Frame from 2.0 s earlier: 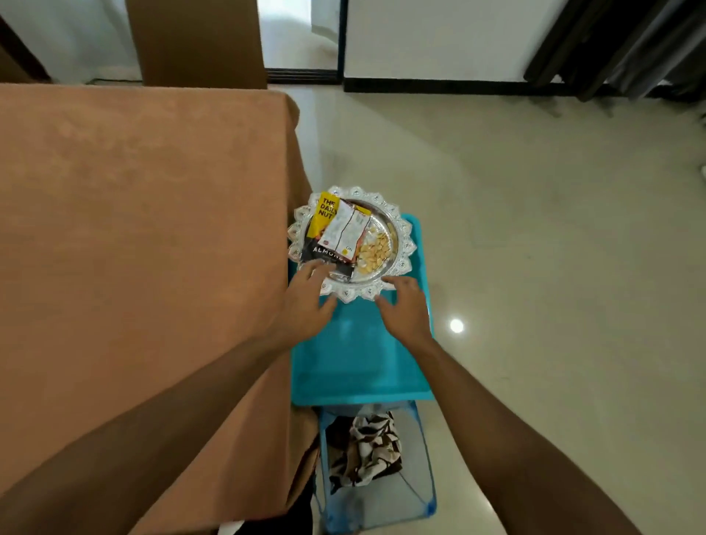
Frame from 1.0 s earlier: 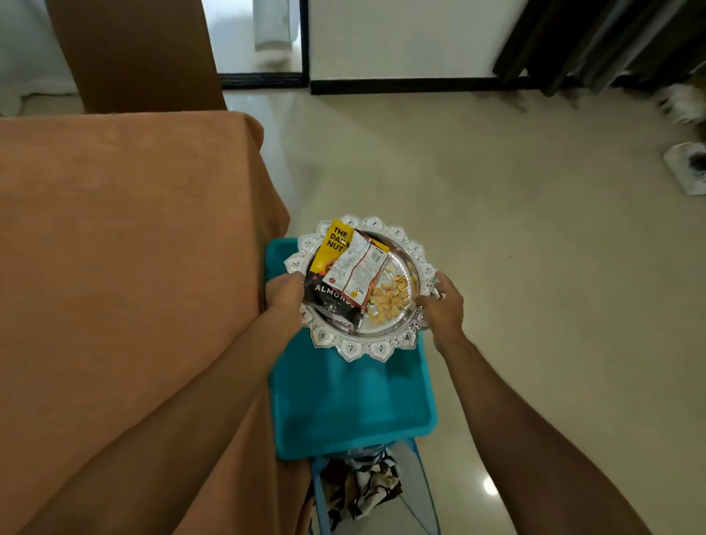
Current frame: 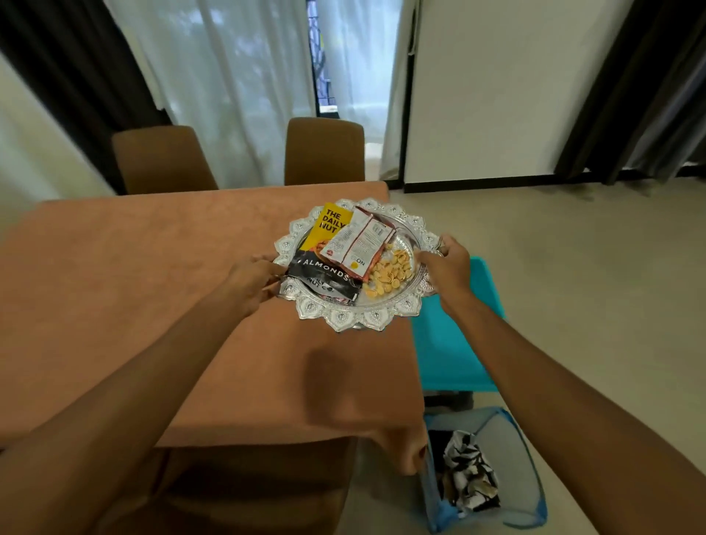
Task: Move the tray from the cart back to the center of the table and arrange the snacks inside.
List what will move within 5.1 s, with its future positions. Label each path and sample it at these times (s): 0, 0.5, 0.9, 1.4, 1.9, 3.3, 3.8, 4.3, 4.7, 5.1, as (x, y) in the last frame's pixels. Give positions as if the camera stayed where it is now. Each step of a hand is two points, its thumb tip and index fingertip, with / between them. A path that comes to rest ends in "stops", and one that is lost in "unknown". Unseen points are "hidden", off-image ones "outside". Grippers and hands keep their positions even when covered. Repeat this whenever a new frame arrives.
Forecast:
ornate silver tray: (359, 264) (134, 339) (91, 329) (135, 260) (156, 244) stops
yellow and black almond pouch: (330, 253) (82, 334) (31, 324) (85, 250) (108, 232) (103, 220) (74, 215) stops
white and red snack packet: (357, 243) (138, 316) (97, 308) (142, 244) (162, 230) (166, 221) (173, 224) stops
handful of loose nuts: (388, 274) (161, 350) (111, 341) (150, 269) (167, 251) (145, 264) (145, 264) (146, 266) (143, 266) (139, 265)
left hand: (283, 272)/(279, 258) (48, 356)/(51, 338) (1, 343)/(8, 327) (68, 268)/(70, 255) (95, 247)/(98, 239) (129, 245)/(152, 233) (139, 259)/(145, 259) (134, 264)/(138, 276) (140, 262)/(134, 272) (138, 263)/(129, 274)
right hand: (419, 258)/(429, 244) (192, 327)/(236, 298) (149, 316)/(195, 291) (175, 248)/(216, 234) (185, 233)/(221, 225) (142, 255)/(154, 257) (151, 255)/(160, 256) (153, 257)/(164, 257) (145, 261)/(158, 265) (151, 258)/(162, 267)

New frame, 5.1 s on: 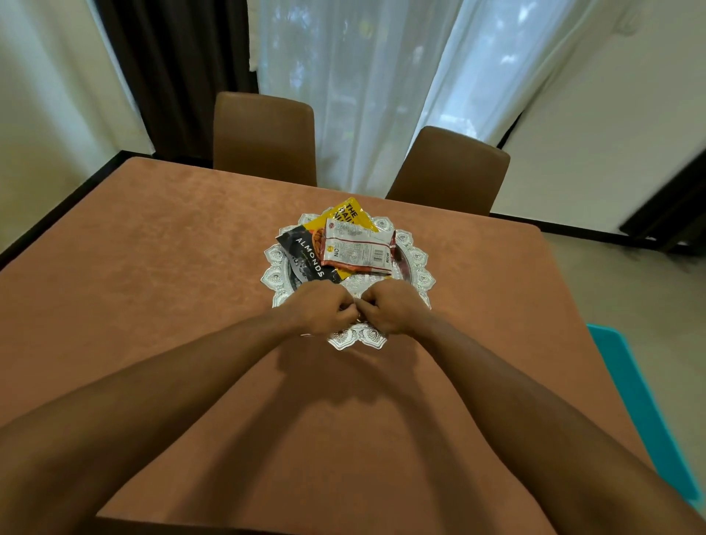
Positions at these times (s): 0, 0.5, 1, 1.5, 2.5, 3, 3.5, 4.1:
handful of loose nuts: (359, 310) (354, 309) (352, 308) (355, 310) (358, 310) (359, 306) (374, 315) hidden
left hand: (352, 305)/(334, 316) (346, 254)/(341, 268) (338, 246)/(339, 250) (328, 241)/(324, 244) (340, 299)/(343, 275) (322, 285)/(333, 260) (377, 314)/(364, 316) (361, 307)/(350, 317)
right hand: (358, 297)/(380, 315) (365, 250)/(379, 282) (375, 258)/(372, 266) (378, 257)/(377, 264) (395, 246)/(387, 265) (374, 252)/(388, 283) (365, 272)/(379, 286) (363, 276)/(383, 292)

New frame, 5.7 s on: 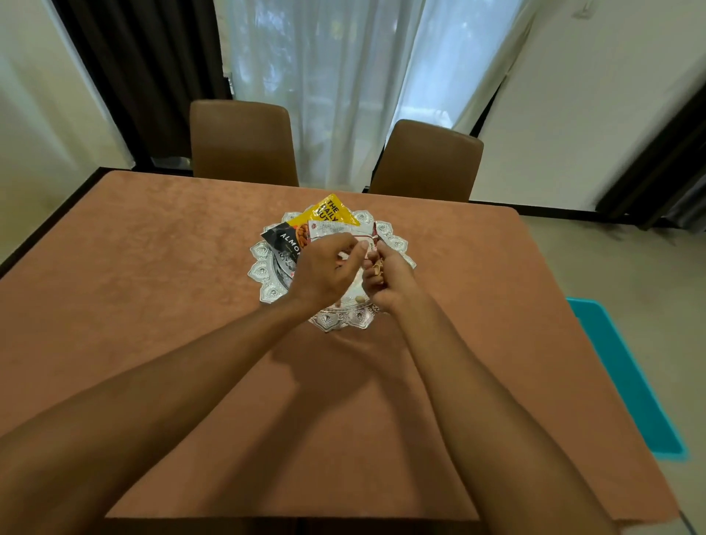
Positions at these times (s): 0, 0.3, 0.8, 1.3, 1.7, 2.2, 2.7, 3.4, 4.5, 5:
left hand: (363, 242)/(358, 258) (333, 301)/(326, 298) (343, 297)/(336, 297) (359, 292)/(338, 307) (356, 272)/(333, 296) (430, 248)/(410, 277) (376, 267)/(374, 266) (377, 292)/(367, 304) (381, 220)/(362, 252) (362, 226)/(355, 247)
right hand: (375, 241)/(371, 253) (371, 246)/(384, 273) (356, 258)/(368, 279) (355, 260)/(369, 278) (360, 253)/(375, 278) unknown

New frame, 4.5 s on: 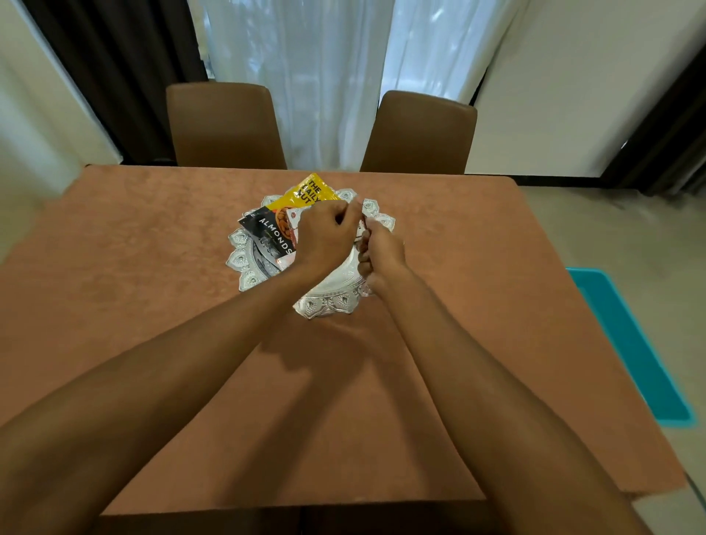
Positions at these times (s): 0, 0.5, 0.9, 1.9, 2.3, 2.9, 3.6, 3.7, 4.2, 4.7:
left hand: (358, 196)/(339, 233) (336, 204)/(332, 228) (290, 281)/(286, 288) (334, 232)/(340, 215) (321, 289)/(306, 305) (309, 293)/(317, 284) (345, 270)/(341, 259) (350, 295)/(327, 301) (347, 296)/(334, 296) (347, 293)/(315, 300)
right hand: (366, 223)/(365, 236) (345, 227)/(349, 238) (308, 256)/(325, 276) (332, 222)/(334, 232) (342, 228)/(356, 259) (330, 231)/(345, 257) (364, 220)/(368, 239) (361, 224)/(357, 243) (358, 228)/(366, 252) (355, 230)/(360, 256)

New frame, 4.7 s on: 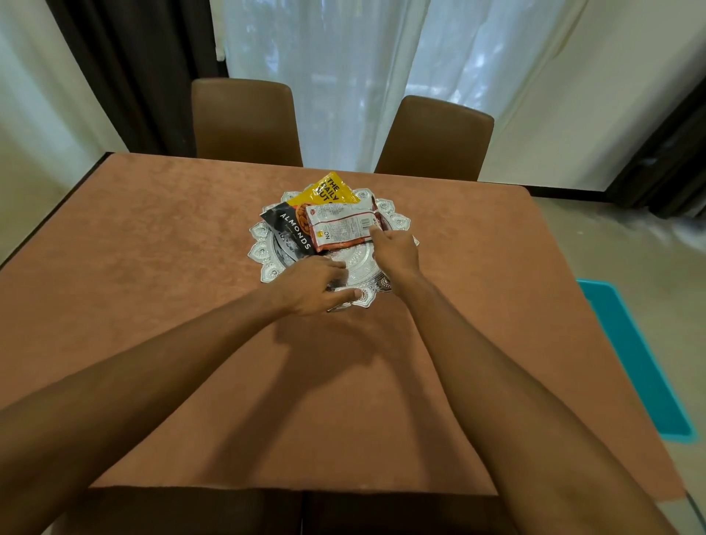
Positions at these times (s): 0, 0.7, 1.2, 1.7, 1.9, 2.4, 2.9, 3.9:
left hand: (364, 286)/(332, 291) (355, 290)/(354, 280) (336, 262)/(338, 258) (364, 298)/(351, 288) (365, 297)/(343, 294) (328, 286)/(328, 283) (321, 304)/(324, 304) outside
right hand: (373, 226)/(377, 251) (371, 228)/(377, 255) (371, 227)/(377, 253) (371, 228)/(378, 255) (371, 228)/(378, 255) (371, 227)/(377, 253) (328, 306)/(329, 323) outside

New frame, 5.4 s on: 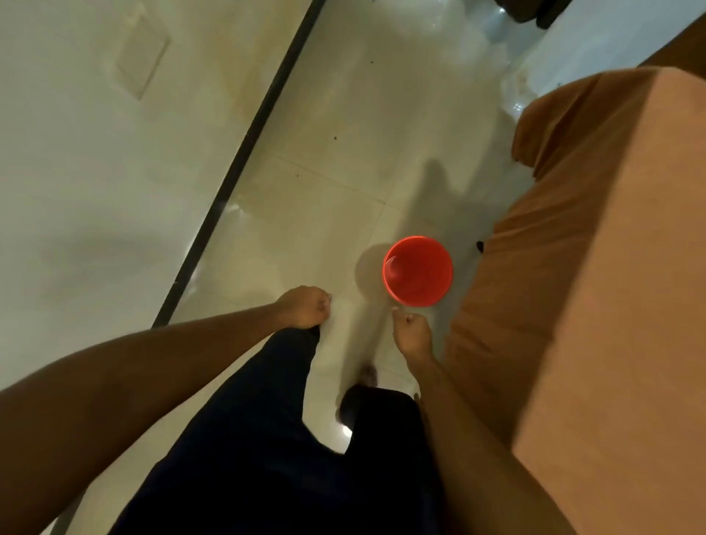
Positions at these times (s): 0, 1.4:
left hand: (325, 314)/(324, 321) (370, 257)/(363, 248)
right hand: (393, 310)/(398, 332) (398, 266)/(398, 258)

